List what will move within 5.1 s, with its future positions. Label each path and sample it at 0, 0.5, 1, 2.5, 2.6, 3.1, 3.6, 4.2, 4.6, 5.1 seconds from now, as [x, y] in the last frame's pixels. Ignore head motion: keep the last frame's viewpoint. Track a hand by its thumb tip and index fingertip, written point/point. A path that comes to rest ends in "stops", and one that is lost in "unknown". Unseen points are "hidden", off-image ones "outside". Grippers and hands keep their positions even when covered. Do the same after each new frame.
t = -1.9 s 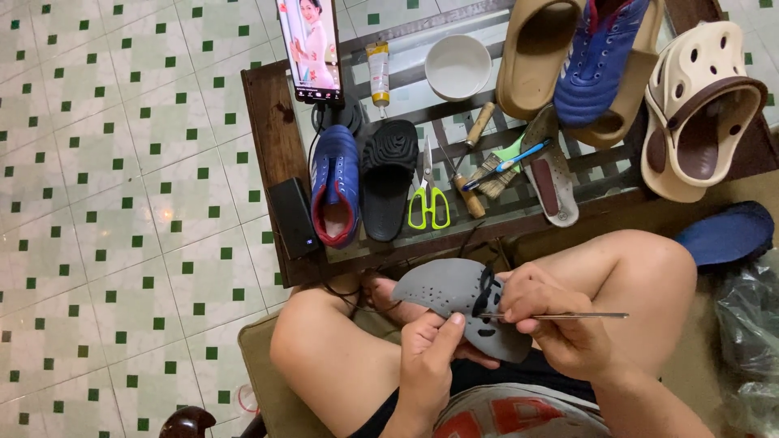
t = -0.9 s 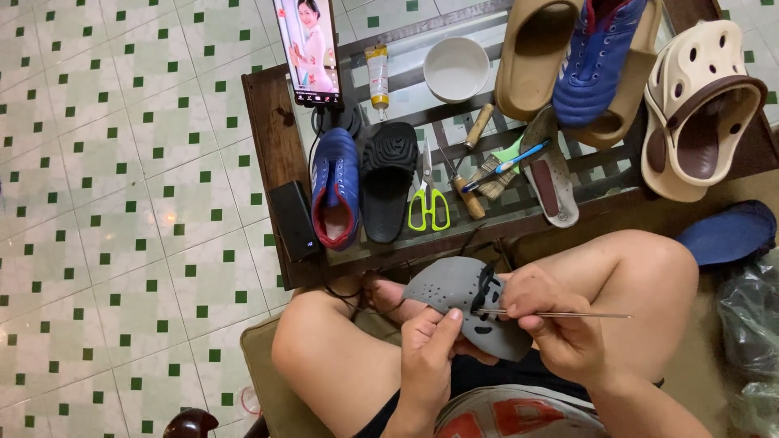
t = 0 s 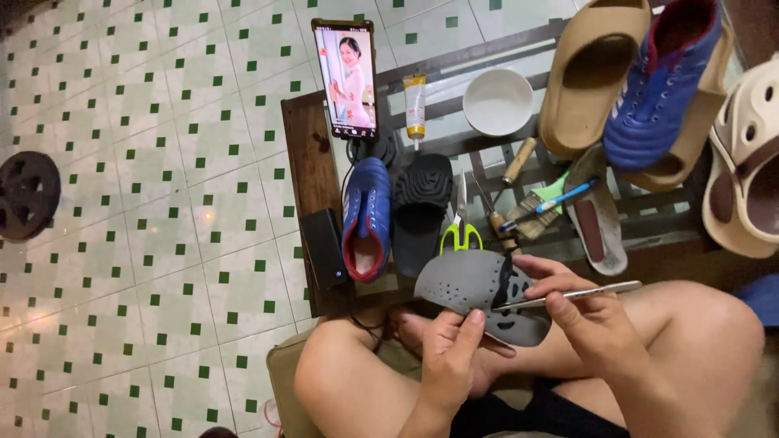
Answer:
gray perforated shoe upper with black lace: [482, 292] [518, 210] [519, 194] [510, 184] [506, 183] [490, 200] [486, 221] [480, 228] stops
thin metal needle tool: [568, 296] [600, 203] [591, 185] [580, 183] [577, 184] [564, 206] [584, 214] [577, 222] stops
left hand: [477, 318]/[492, 307] [413, 222]/[414, 208] [395, 126]/[353, 117] [404, 159]/[368, 140] [427, 181]/[394, 156] [448, 232]/[462, 215] [459, 251]/[468, 261] [464, 266]/[477, 274] [467, 262]/[484, 264] [468, 263]/[486, 267]
right hand: [548, 301]/[528, 299] [586, 206]/[570, 211] [577, 188]/[563, 192] [560, 187]/[549, 186] [556, 189]/[545, 190] [537, 219]/[522, 215] [553, 228]/[536, 224] [541, 235]/[527, 230] stops

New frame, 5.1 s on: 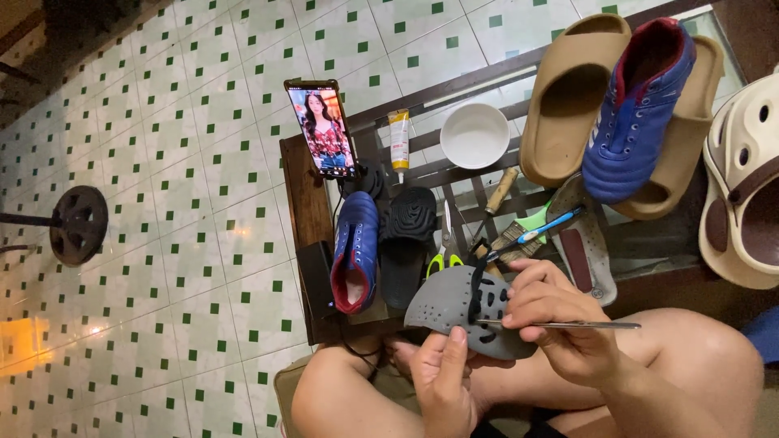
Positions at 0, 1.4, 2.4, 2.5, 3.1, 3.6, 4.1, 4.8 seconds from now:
left hand: [456, 337]/[476, 341] [457, 336]/[471, 347] [457, 335]/[476, 333] [458, 332]/[475, 334] [457, 332]/[475, 322] stops
right hand: [518, 339]/[506, 328] [517, 324]/[503, 322] [525, 324]/[509, 319] [520, 324]/[506, 315] [520, 331]/[506, 328] [512, 334]/[504, 330] [513, 327]/[504, 319] [511, 326]/[501, 324]

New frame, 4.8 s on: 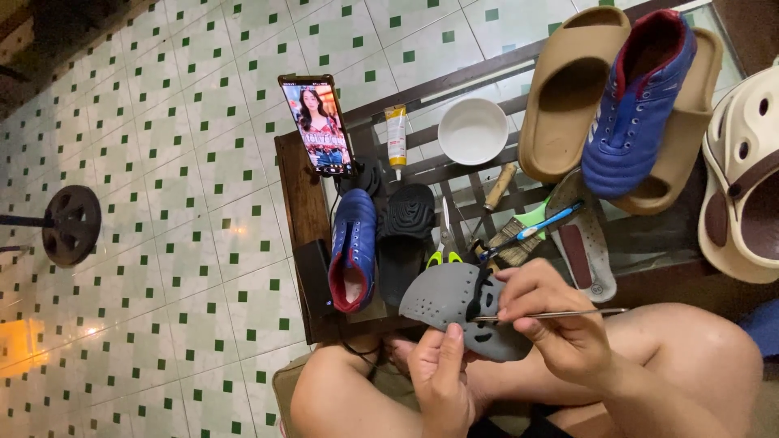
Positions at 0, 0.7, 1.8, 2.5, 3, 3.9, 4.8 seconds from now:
gray perforated shoe upper with black lace: [464, 305] [482, 288] [493, 268] [489, 264] [499, 261] [493, 263] [475, 281]
thin metal needle tool: [551, 314] [562, 285] [574, 269] [577, 268] [582, 266] [575, 270] [554, 294]
left hand: [453, 332]/[472, 320] [472, 326]/[484, 343] [384, 197]/[350, 166] [441, 300]/[451, 289] [361, 162]/[317, 155] [455, 310]/[470, 290] [461, 307]/[473, 302]
right hand: [512, 327]/[501, 324] [536, 296]/[524, 297] [547, 279]/[538, 279] [548, 277]/[538, 278] [556, 273]/[547, 274] [544, 280]/[536, 277] [519, 303]/[512, 300]

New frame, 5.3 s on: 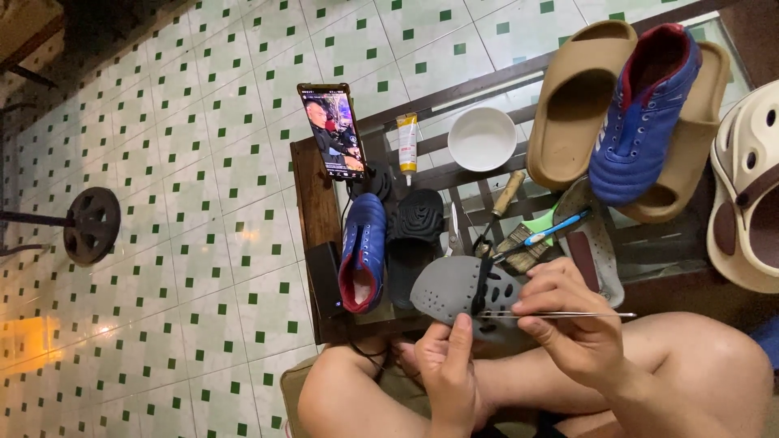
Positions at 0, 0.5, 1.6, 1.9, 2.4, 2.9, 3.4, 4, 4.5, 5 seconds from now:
gray perforated shoe upper with black lace: [472, 299] [487, 315] [472, 306] [471, 307] [470, 304] [468, 304] [472, 308] stops
left hand: [462, 324]/[473, 337] [469, 330]/[491, 324] [449, 330]/[453, 348] [453, 330]/[481, 325] [455, 328]/[475, 318] [453, 326]/[473, 322] [455, 326]/[480, 328] [455, 327]/[478, 329] [456, 327]/[478, 328] [455, 332]/[480, 334]

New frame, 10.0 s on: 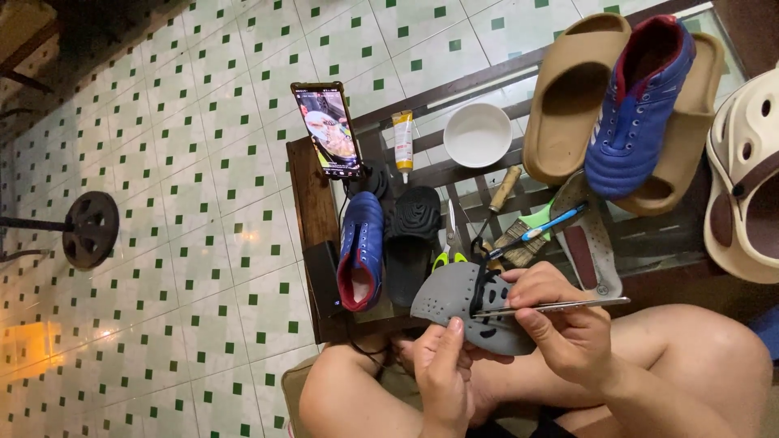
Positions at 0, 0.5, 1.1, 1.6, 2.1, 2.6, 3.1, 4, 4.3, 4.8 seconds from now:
left hand: [453, 325]/[475, 331] [452, 326]/[472, 332] [452, 327]/[475, 329] [452, 325]/[475, 332] [452, 327]/[474, 332] [454, 324]/[480, 324] [455, 326]/[478, 325] [454, 307]/[482, 306] [453, 309]/[482, 313] [454, 312]/[482, 314]

